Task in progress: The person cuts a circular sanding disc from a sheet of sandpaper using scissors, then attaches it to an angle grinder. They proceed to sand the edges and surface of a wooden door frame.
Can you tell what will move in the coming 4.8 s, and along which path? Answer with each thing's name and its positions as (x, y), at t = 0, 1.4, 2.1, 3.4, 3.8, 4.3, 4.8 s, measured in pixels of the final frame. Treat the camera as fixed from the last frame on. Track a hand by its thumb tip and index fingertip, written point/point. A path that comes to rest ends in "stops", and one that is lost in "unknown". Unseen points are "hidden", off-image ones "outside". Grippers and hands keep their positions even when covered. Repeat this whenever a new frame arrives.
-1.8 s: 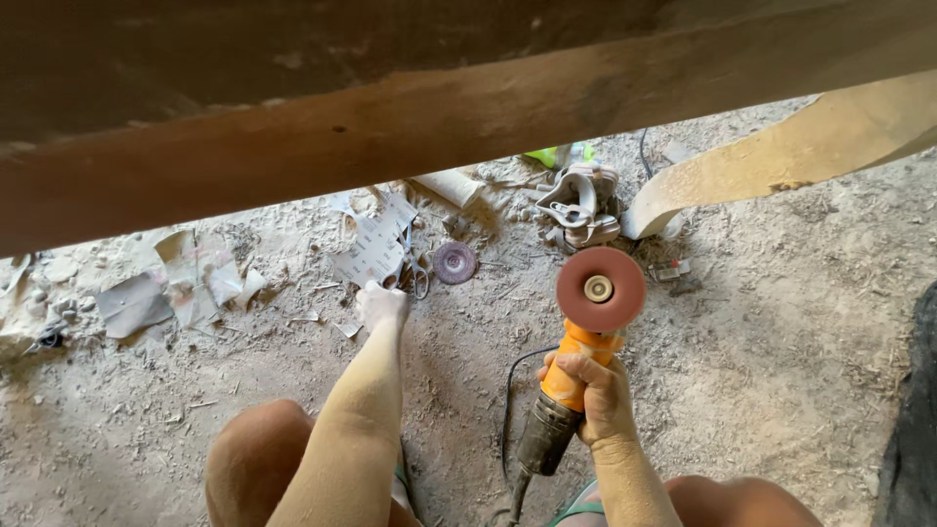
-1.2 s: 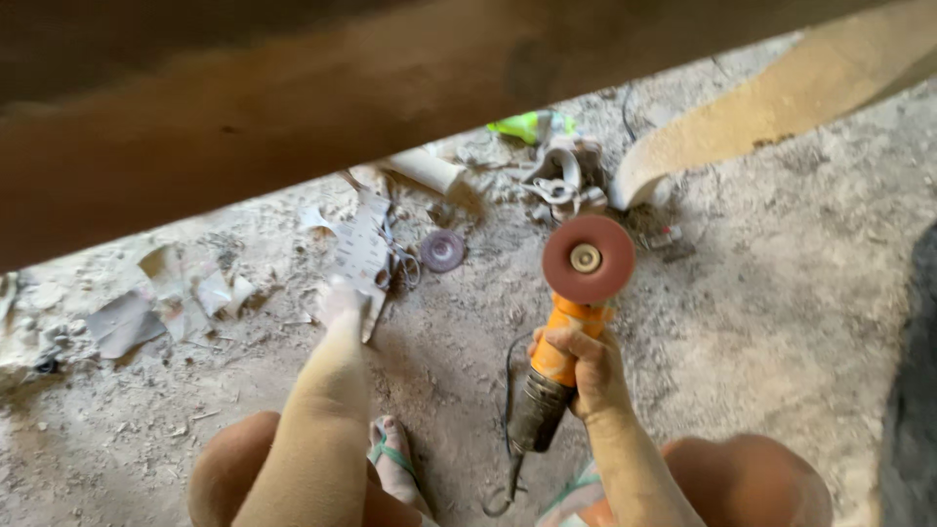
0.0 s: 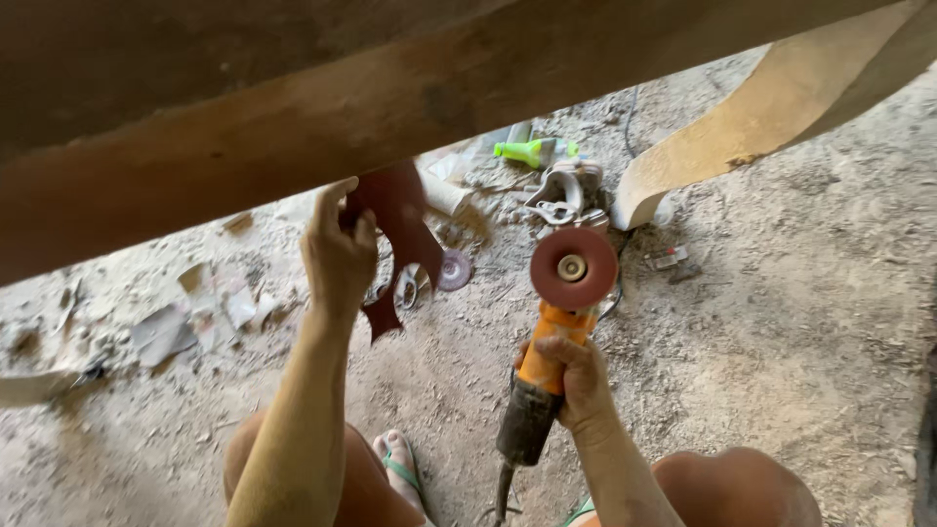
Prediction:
maroon sandpaper sheet with cutouts: (395, 227) (499, 247) stops
left hand: (367, 212)/(350, 182) (498, 258)/(513, 240) (494, 259)/(509, 241) (494, 259)/(508, 235) (493, 261)/(509, 237) (495, 265)/(508, 251) (492, 264)/(506, 239)
right hand: (543, 342)/(536, 327) (526, 346)/(526, 331) stops

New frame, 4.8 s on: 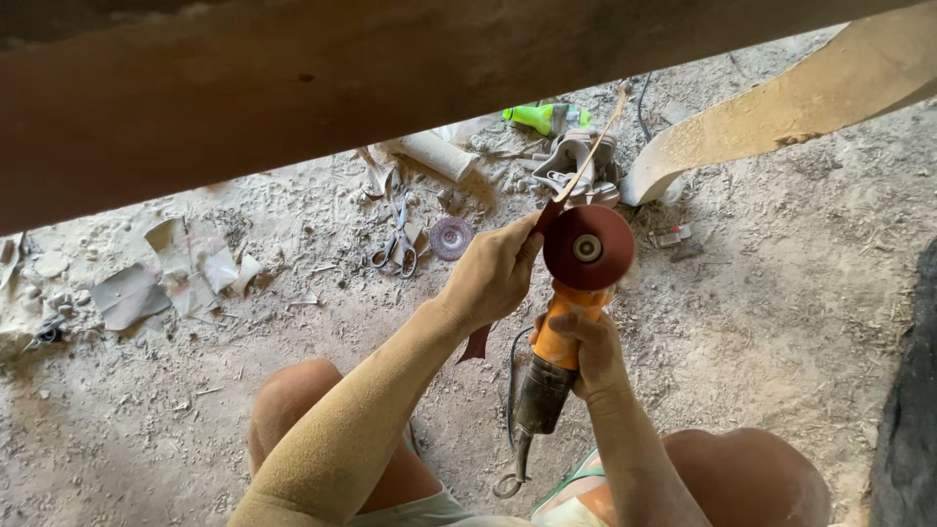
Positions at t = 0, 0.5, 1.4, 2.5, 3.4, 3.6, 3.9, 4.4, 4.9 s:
orange angle grinder: (565, 325) (565, 323) (566, 319) (563, 322) (561, 328) (568, 323) (569, 321) (707, 413) hidden
maroon sandpaper sheet with cutouts: (549, 215) (546, 217) (543, 218) (540, 221) (476, 213) (465, 235) (451, 256) stops
left hand: (541, 234)/(556, 206) (539, 234)/(549, 209) (539, 235)/(544, 214) (536, 235)/(547, 211) (485, 204)/(488, 194) (456, 184)/(422, 135) (534, 296)/(494, 313) (707, 507)/(694, 481) unknown
right hand: (556, 321)/(551, 304) (556, 318)/(550, 301) (557, 315)/(551, 297) (557, 318)/(549, 300) (552, 319)/(547, 305) (558, 319)/(552, 300) (561, 315)/(561, 304) (718, 376)/(689, 369) unknown

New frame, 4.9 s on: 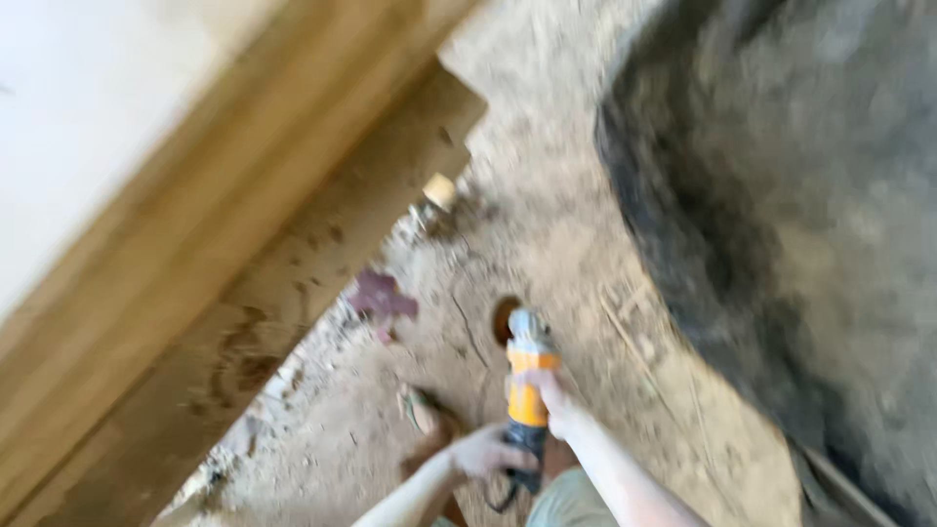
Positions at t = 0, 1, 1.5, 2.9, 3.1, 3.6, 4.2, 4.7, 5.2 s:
orange angle grinder: (529, 388) (238, 368) (141, 90) (4, 170) outside outside outside outside (189, 7)
left hand: (536, 462)/(541, 448) outside outside outside outside outside outside outside outside
right hand: (519, 375)/(514, 372) (187, 402)/(222, 338) (105, 126)/(144, 102) outside/(22, 169) outside outside (147, 25)/outside outside (159, 35)/(190, 20)

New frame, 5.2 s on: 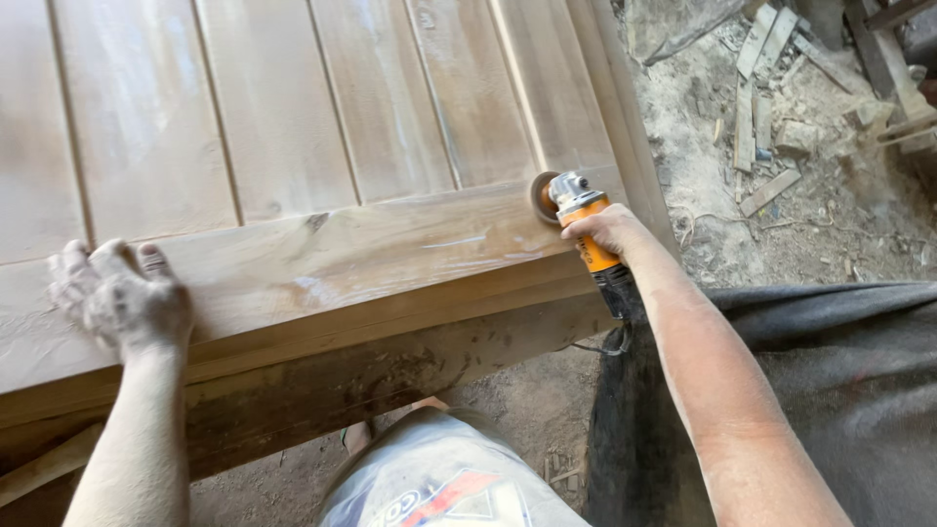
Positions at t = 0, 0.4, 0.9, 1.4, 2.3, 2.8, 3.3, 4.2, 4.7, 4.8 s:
orange angle grinder: (590, 236) (466, 246) (351, 277) (542, 237) (645, 248) (506, 264) (400, 305) (628, 267) (628, 224) (604, 228)
left hand: (145, 249)/(135, 269) (142, 247)/(127, 254) (103, 250)/(111, 254) (142, 246)/(141, 258) (138, 246)/(132, 262) (138, 247)/(138, 258) (135, 249)/(140, 258) (149, 251)/(133, 263) (146, 257)/(135, 266) (146, 258)/(128, 260)
right hand: (568, 236)/(576, 231) (441, 257)/(460, 240) (329, 300)/(353, 279) (521, 244)/(535, 233) (627, 244)/(630, 237) (482, 268)/(501, 258) (377, 322)/(400, 303) (609, 270)/(622, 262) (607, 226)/(619, 220) (584, 231)/(602, 221)

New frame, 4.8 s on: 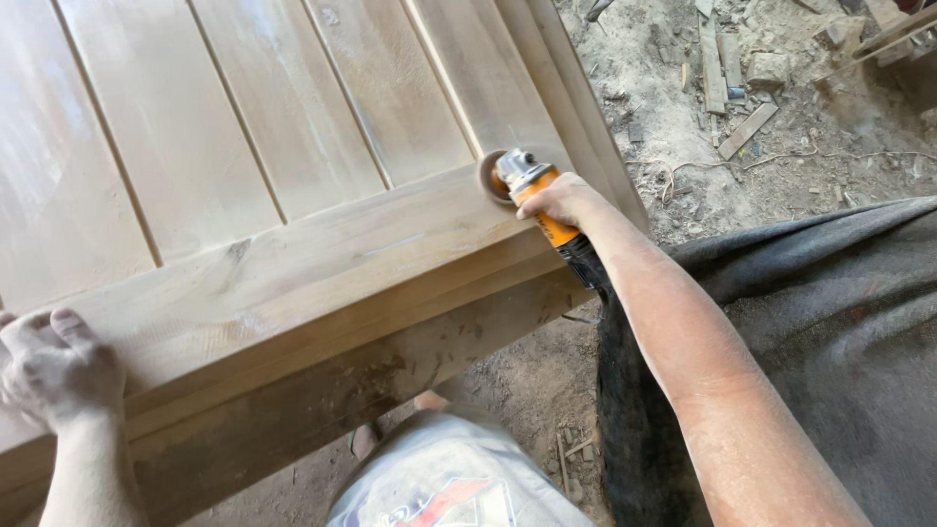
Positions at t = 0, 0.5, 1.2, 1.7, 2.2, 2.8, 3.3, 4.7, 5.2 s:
orange angle grinder: (545, 209) (503, 272) (602, 208) (609, 221) (524, 246) (504, 276) (583, 232) (316, 267) (459, 220)
left hand: (60, 327)/(44, 331) (55, 326)/(43, 334) (65, 318)/(49, 328) (66, 315)/(48, 323) (63, 319)/(49, 334) (57, 322)/(50, 334) (60, 318)/(55, 333) outside/(1, 336) (28, 326)/(42, 330)
right hand: (523, 217)/(543, 202) (485, 288)/(498, 267) (578, 209)/(587, 203) (589, 223)/(595, 215) (505, 264)/(519, 243) (482, 294)/(494, 268) (556, 225)/(567, 220) (290, 288)/(310, 260) (433, 234)/(451, 219)

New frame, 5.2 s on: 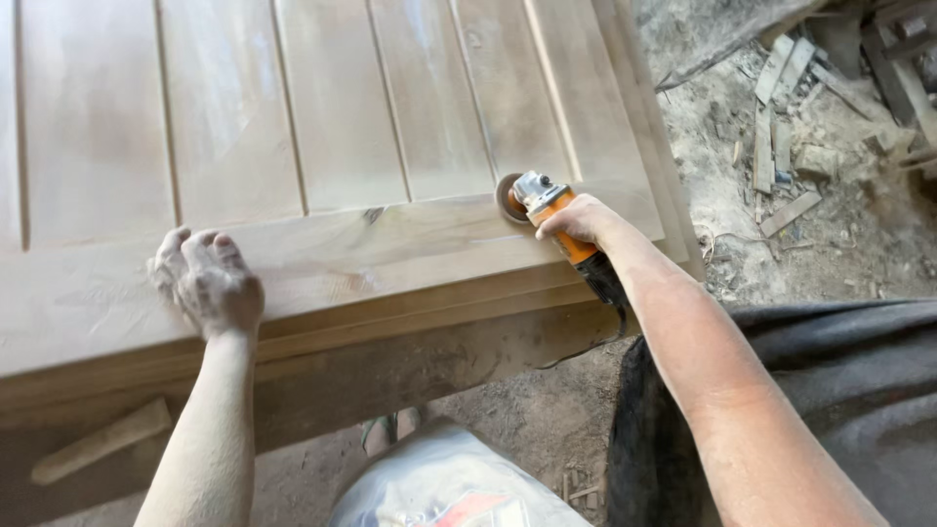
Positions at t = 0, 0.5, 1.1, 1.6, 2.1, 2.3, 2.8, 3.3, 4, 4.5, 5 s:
orange angle grinder: (564, 230) (640, 224) (414, 259) (152, 284) (248, 274) (329, 263) (473, 248) (570, 242) (213, 290) outside (106, 291)
left hand: (222, 237)/(217, 245) (256, 234)/(235, 233) (160, 259)/(157, 236) outside outside outside unknown
right hand: (541, 238)/(553, 229) (615, 219)/(621, 215) (385, 263)/(414, 249) (114, 306)/(166, 280) (213, 291)/(253, 274) (296, 275)/(329, 260) (445, 251)/(467, 243) (541, 231)/(553, 229) (173, 300)/(223, 282) outside (61, 311)/(117, 291)

